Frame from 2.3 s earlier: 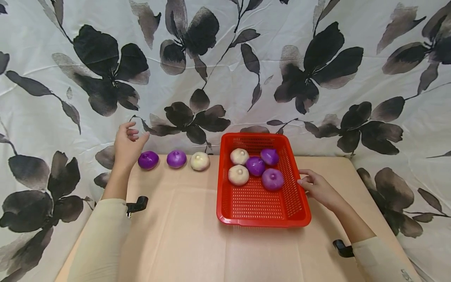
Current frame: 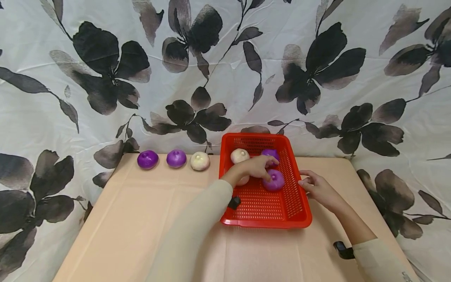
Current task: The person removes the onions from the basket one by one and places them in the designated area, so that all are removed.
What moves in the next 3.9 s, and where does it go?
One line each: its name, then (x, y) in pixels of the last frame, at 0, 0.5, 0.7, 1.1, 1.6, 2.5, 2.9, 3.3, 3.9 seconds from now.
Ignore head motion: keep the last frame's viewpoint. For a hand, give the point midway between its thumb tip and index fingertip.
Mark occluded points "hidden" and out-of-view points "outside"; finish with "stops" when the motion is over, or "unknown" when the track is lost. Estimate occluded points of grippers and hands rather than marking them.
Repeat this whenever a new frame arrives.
light purple onion: (273, 180) (274, 180) (274, 183) (275, 188) (274, 189) (272, 177) (252, 166) (229, 158) (202, 160)
left hand: (275, 173) (275, 176) (275, 177) (276, 181) (279, 187) (274, 175) (253, 163) (228, 153) (199, 155)

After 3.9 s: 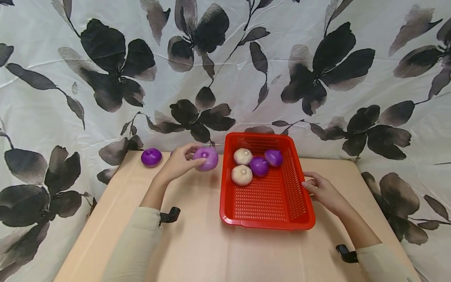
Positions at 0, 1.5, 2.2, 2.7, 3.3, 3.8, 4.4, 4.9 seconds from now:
light purple onion: (206, 159) (200, 180) stops
left hand: (203, 154) (195, 175) (195, 175) (196, 175) (197, 177) (193, 173) (201, 154) (233, 138)

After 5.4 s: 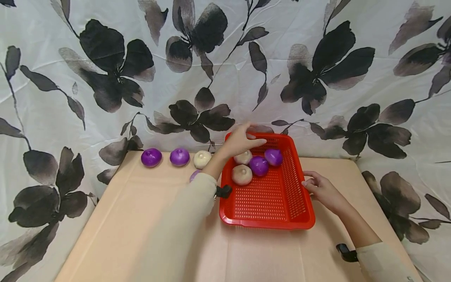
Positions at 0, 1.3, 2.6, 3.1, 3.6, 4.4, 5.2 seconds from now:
dark purple onion: (273, 157) (274, 157) (271, 144) (258, 139) (224, 141) (176, 162) (171, 174)
left hand: (262, 134) (274, 154) (269, 142) (256, 137) (220, 141) (172, 162) (166, 175)

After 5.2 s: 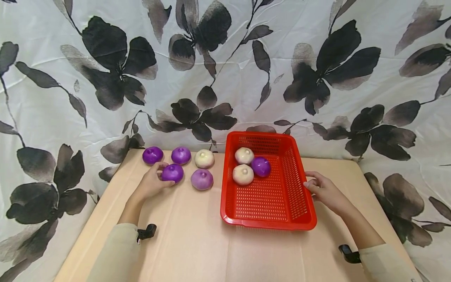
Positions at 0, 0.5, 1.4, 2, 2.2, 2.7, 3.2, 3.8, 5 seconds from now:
left hand: (167, 173) (167, 175) (168, 173) (166, 162) (171, 153) (207, 135) (247, 140) (267, 149) (267, 167)

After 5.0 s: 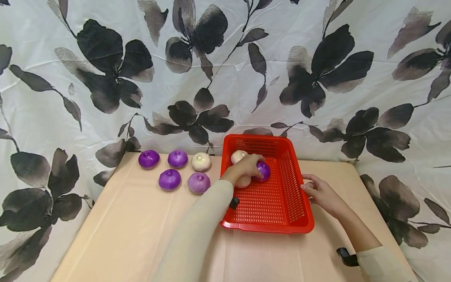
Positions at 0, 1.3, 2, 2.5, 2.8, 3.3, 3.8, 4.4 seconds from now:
dark purple onion: (261, 172) (258, 156) (224, 149) (181, 155) (155, 158) (140, 172) (137, 178) (137, 179)
left hand: (264, 169) (260, 154) (226, 147) (181, 152) (153, 155) (138, 170) (133, 175) (133, 175)

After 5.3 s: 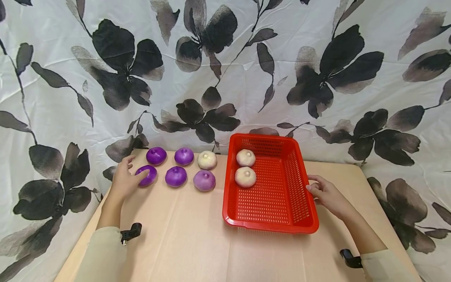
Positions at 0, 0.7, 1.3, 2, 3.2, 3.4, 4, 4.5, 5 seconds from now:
white onion: (245, 177) (245, 177) (245, 177) (245, 177) (249, 178) (249, 179) (253, 179) (254, 179) (256, 168)
left hand: (138, 163) (170, 146) (223, 140) (256, 148) (257, 171) (255, 170) (256, 178) (257, 178) (258, 167)

